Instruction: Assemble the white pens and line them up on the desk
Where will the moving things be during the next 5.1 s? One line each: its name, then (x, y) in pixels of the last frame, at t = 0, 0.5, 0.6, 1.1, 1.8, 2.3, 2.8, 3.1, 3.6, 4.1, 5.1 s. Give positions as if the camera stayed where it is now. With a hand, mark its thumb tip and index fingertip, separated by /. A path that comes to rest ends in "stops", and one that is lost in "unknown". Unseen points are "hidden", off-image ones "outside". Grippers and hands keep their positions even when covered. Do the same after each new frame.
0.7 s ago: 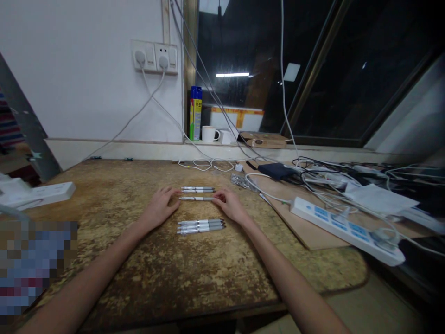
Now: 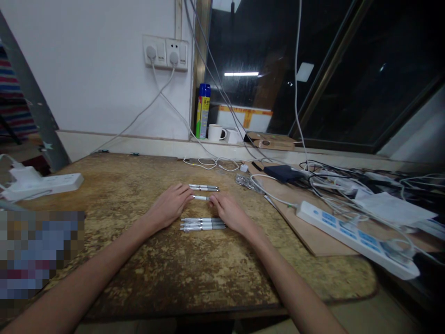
white pen barrel: (197, 198) (199, 196) (199, 197) (199, 195) (199, 197) (199, 196) (193, 193) (189, 191) stops
left hand: (194, 198)/(195, 201) (192, 196)/(196, 197) (194, 198)/(197, 198) (193, 197)/(196, 200) (194, 196)/(193, 205) (194, 195)/(193, 206) (195, 193)/(199, 192) (193, 192)/(195, 190) stops
right hand: (211, 198)/(212, 208) (212, 199)/(210, 200) (209, 201)/(209, 196) (211, 198)/(209, 198) (211, 197)/(208, 197) (212, 196)/(208, 195) (218, 189)/(215, 187) (225, 186)/(222, 184) (229, 185)/(226, 183) (232, 184)/(228, 182) (219, 188)/(217, 195)

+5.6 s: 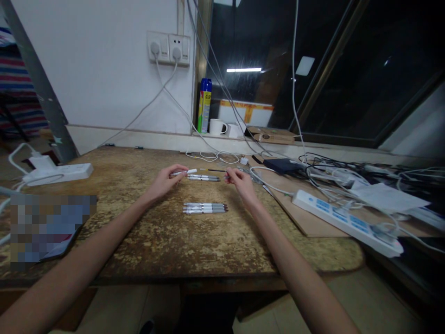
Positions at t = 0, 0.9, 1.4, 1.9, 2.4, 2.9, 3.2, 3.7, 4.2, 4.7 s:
thin black pen refill: (213, 170) (212, 171) (213, 172) (211, 170) (213, 173) (214, 171) (212, 170) (212, 171) (208, 175) (206, 177)
right hand: (228, 168)/(226, 177) (224, 172)/(223, 174) (228, 168)/(226, 179) (224, 173)/(223, 172) (229, 168)/(226, 180) (229, 168)/(228, 178) (226, 171)/(225, 174) (226, 172)/(224, 171) (221, 174)/(218, 174) (217, 175)/(214, 180)

